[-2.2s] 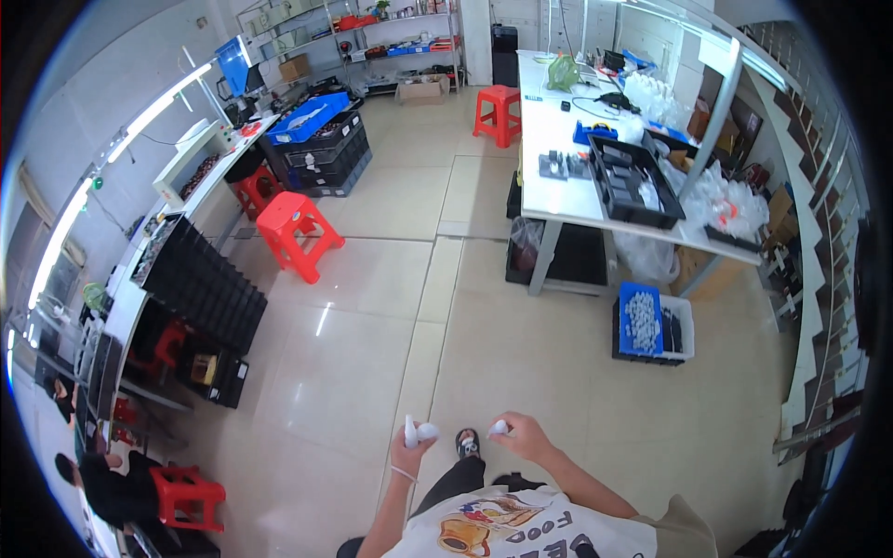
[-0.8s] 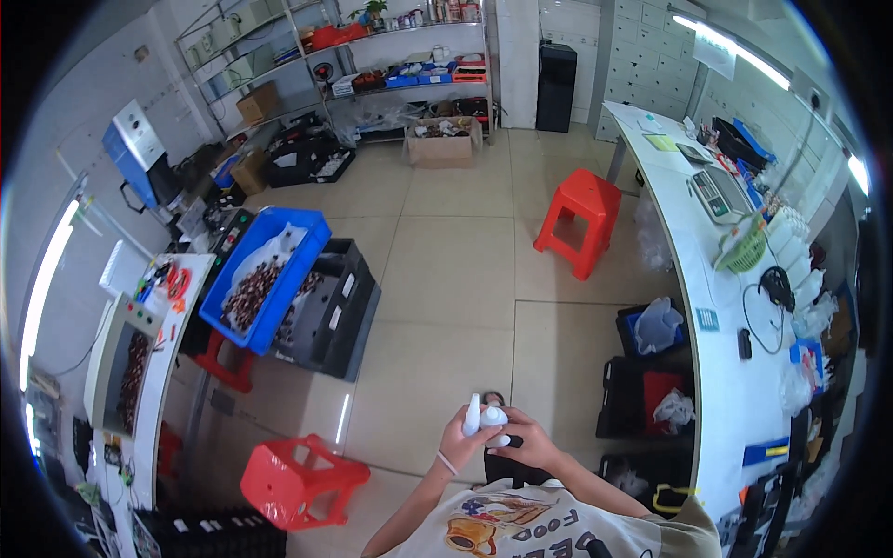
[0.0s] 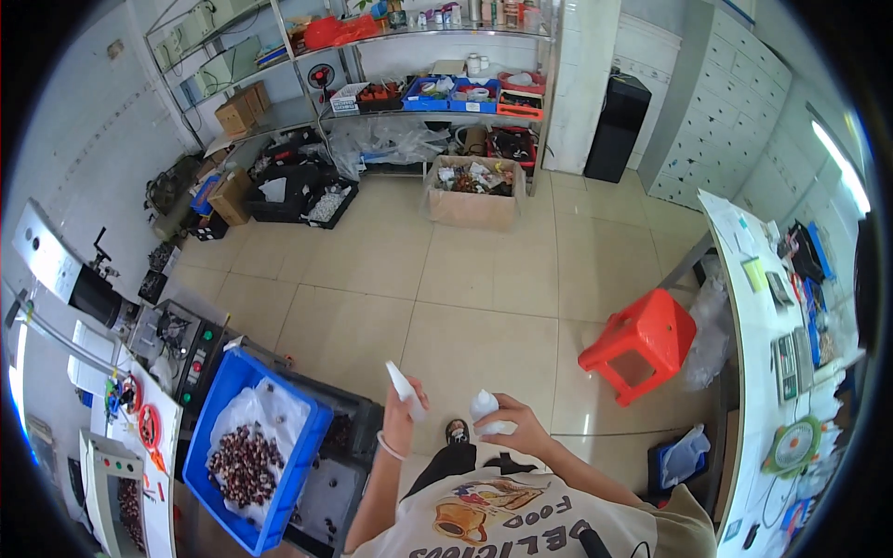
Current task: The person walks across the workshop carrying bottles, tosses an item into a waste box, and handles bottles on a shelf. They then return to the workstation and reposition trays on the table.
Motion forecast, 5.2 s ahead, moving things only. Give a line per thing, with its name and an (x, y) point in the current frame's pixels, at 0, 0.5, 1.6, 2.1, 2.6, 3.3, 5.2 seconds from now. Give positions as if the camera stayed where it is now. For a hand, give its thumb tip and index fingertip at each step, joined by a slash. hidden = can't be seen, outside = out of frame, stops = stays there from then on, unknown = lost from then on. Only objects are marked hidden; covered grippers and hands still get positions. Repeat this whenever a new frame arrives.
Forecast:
slim white nozzle bottle: (405, 389) (389, 191) (375, 31) (406, 14) stops
wide white squeeze bottle: (484, 406) (441, 225) (395, 101) (402, 85) (400, 82) (394, 66) (419, 26)
small white bottle: (498, 428) (447, 240) (395, 106) (402, 89) (399, 86) (394, 70) (425, 27)
left hand: (418, 399)/(416, 382) (399, 211)/(392, 206) (382, 45)/(377, 43) (416, 24)/(408, 22) (406, 24)/(401, 22) (392, 65)/(395, 68) (378, 41)/(373, 44)
right hand: (485, 441)/(481, 426) (443, 247)/(439, 235) (392, 107)/(392, 103) (399, 90)/(399, 86) (397, 86)/(397, 83) (391, 70)/(392, 67) (440, 31)/(442, 30)

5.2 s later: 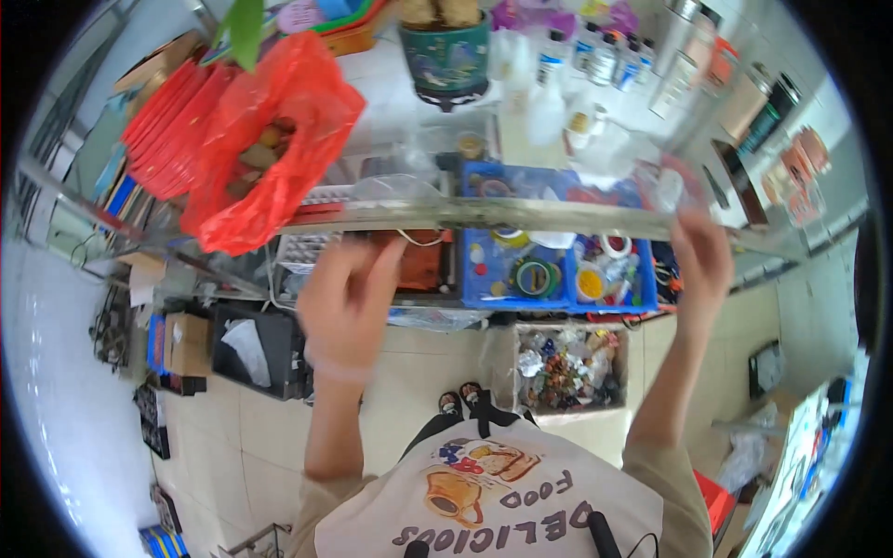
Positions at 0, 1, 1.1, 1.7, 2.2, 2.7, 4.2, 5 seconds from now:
left hand: (390, 255)/(371, 272) (436, 357)/(429, 353) (465, 385)/(459, 381) (571, 507)/(571, 504) outside outside outside unknown
right hand: (666, 229)/(669, 212) (454, 533)/(452, 536) (441, 543)/(437, 544) outside outside outside outside unknown

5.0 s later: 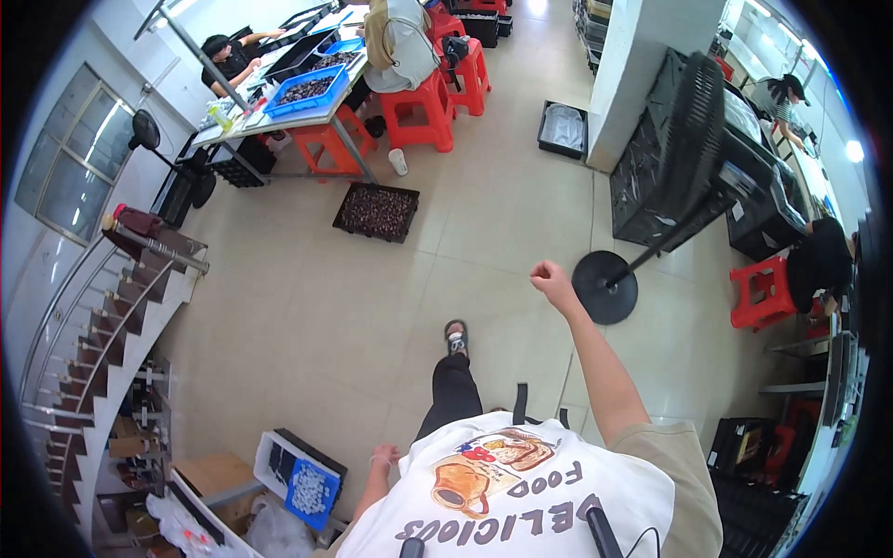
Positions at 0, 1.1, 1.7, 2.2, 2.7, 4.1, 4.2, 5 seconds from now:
left hand: (393, 440)/(395, 443) (416, 192)/(415, 197) (472, 73)/(472, 75) (473, 51)/(473, 54) (466, 29)/(464, 34) (416, 7)/(409, 7) stops
right hand: (537, 284)/(538, 283) (537, 77)/(538, 81) (565, 146)/(566, 149) (553, 22)/(555, 24) (554, 58)/(557, 59) outside/(400, 1) stops

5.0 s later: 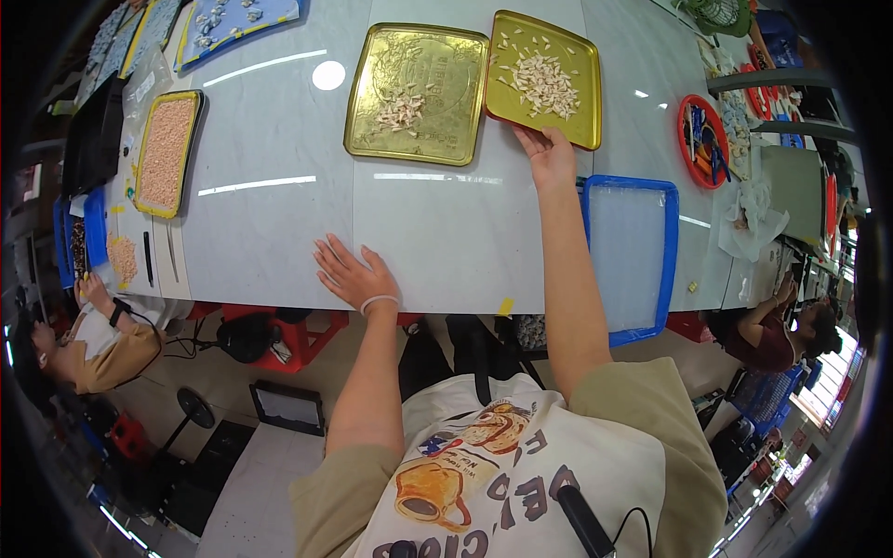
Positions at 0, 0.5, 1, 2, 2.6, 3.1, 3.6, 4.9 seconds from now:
gold tray with few pale pieces: (417, 93) (417, 93) (411, 93) (559, 74) (548, 86) (538, 77) (466, 57) (346, 98)
blue plastic tray with liner: (628, 258) (628, 258) (628, 258) (628, 258) (628, 258) (628, 258) (628, 258) (599, 226)
right hand: (543, 129)/(544, 118) (557, 145)/(551, 140) (463, 146)/(475, 149) (611, 129)/(617, 113) (605, 140)/(606, 125) (592, 126)/(595, 111) (521, 104)/(524, 89) (534, 220)/(564, 194)

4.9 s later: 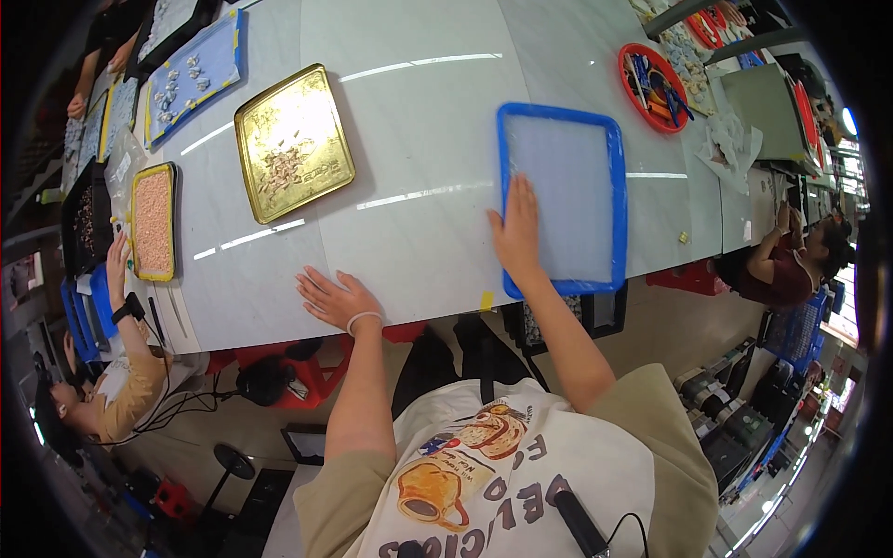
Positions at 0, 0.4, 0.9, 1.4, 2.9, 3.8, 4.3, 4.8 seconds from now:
blue plastic tray with liner: (562, 199) (504, 145) (512, 154) (559, 270) (525, 200) stops
blue-handled pliers: (673, 99) (673, 99) (673, 99) (673, 99) (673, 99) (660, 85) (656, 86) hidden
right hand: (495, 211)/(518, 178) (560, 204)/(582, 185) (587, 208)/(590, 199) (614, 327)/(613, 316) (659, 166)/(657, 159) (664, 102)/(671, 93) (665, 95)/(663, 87) (696, 242)/(696, 233)

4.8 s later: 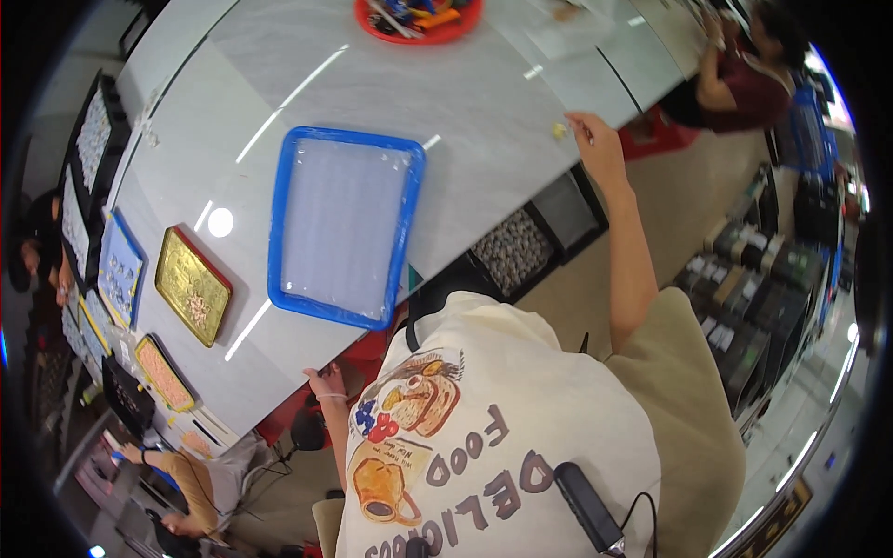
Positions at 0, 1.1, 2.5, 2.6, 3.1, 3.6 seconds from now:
left hand: (302, 367)/(314, 358) (320, 358)/(338, 360) (440, 418)/(431, 422) (442, 424)/(436, 428) (416, 429)/(424, 433) (437, 326)/(440, 316)
right hand: (576, 127)/(571, 116) (536, 456)/(533, 457) (553, 412)/(555, 406) (553, 412)/(555, 405) (545, 393)/(545, 386) (544, 362)/(547, 355)

